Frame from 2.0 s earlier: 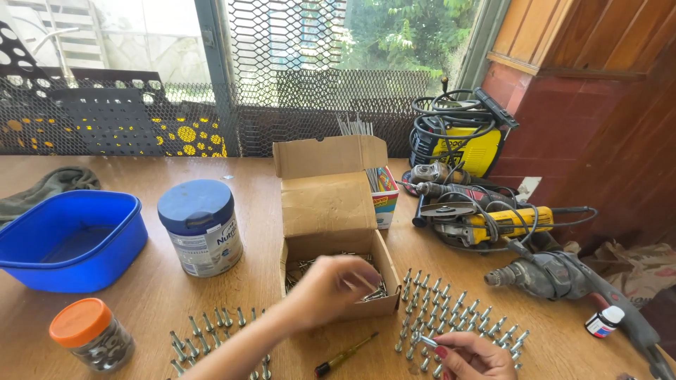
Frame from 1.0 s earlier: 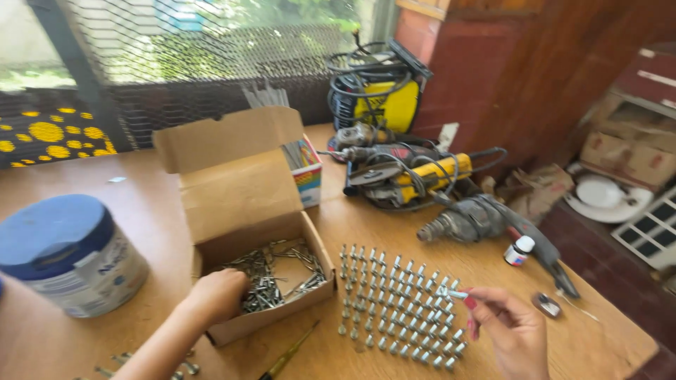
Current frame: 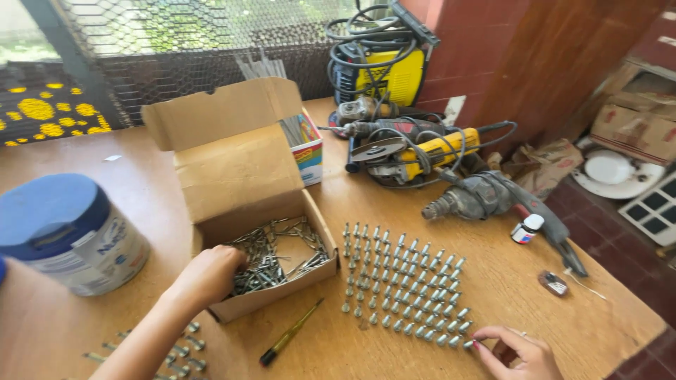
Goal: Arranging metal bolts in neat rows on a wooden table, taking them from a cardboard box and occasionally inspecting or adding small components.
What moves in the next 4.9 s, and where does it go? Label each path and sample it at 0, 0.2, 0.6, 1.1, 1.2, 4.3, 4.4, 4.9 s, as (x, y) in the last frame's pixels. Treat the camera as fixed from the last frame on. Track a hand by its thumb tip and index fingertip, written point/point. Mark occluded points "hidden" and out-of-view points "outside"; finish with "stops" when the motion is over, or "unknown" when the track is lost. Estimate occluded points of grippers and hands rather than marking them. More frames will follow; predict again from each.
left hand: (216, 276)/(236, 276) (226, 272)/(243, 272) (237, 254)/(247, 246) (350, 326)/(366, 253) (358, 333)/(379, 260) (238, 252)/(236, 256) (237, 250)/(235, 253) (241, 244)/(240, 222)
right hand: (477, 345)/(476, 340) (474, 338)/(471, 334) (449, 326)/(442, 317) (388, 340)/(384, 317) (382, 341)/(379, 324) unknown

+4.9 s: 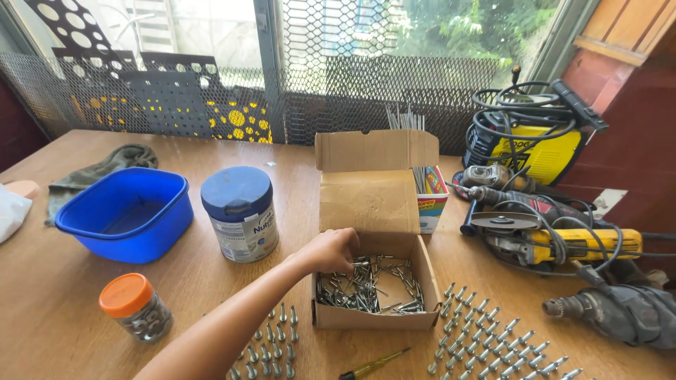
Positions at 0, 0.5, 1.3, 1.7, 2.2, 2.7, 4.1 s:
silver metal bolt: hidden (376, 245) (328, 341) outside hidden hidden hidden
left hand: (352, 270)/(356, 250) (376, 261)/(378, 244) (319, 347)/(322, 323) (194, 354)/(205, 308) outside/(179, 331) (188, 379)/(198, 334) (254, 363)/(257, 331)

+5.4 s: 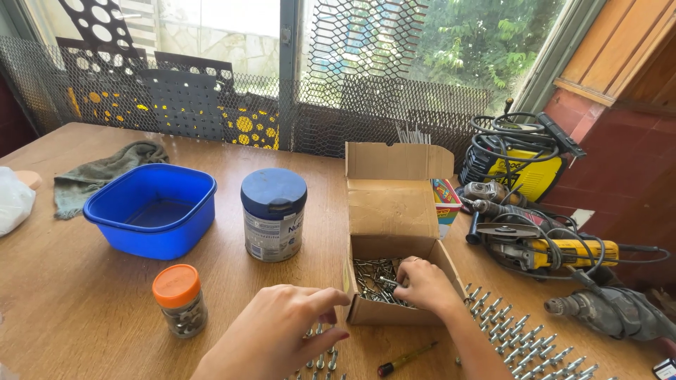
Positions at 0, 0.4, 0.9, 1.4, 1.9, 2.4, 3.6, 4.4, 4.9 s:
silver metal bolt: (388, 281) (387, 267) (368, 312) outside outside hidden hidden hidden hidden
left hand: (348, 336)/(346, 309) (346, 312)/(345, 292) (344, 322)/(344, 325) (317, 312)/(311, 318) (322, 312)/(313, 320) (337, 319)/(328, 311) (375, 283)/(377, 288) (384, 283)/(388, 286) (389, 289)/(383, 282)
right hand: (400, 290)/(402, 287) (396, 272)/(394, 269) (390, 306)/(383, 295) outside outside outside (491, 347)/(492, 324) (491, 344)/(493, 323) (494, 341)/(496, 318)

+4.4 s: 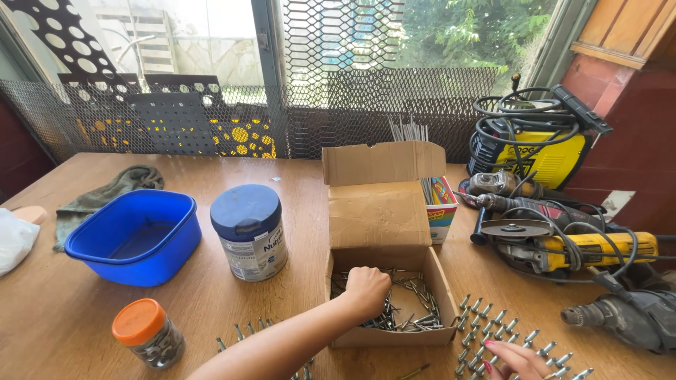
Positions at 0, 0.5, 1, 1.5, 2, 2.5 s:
silver metal bolt: hidden hidden (389, 294) (456, 374) outside (536, 368)
left hand: (372, 295)/(376, 298) (377, 301)/(370, 294) (376, 296)/(372, 300) outside/(437, 379) outside (363, 301)/(365, 299)
right hand: (486, 364)/(486, 341) (487, 362)/(485, 337) (489, 367)/(484, 341) outside/(468, 362) outside (558, 378)/(555, 361)

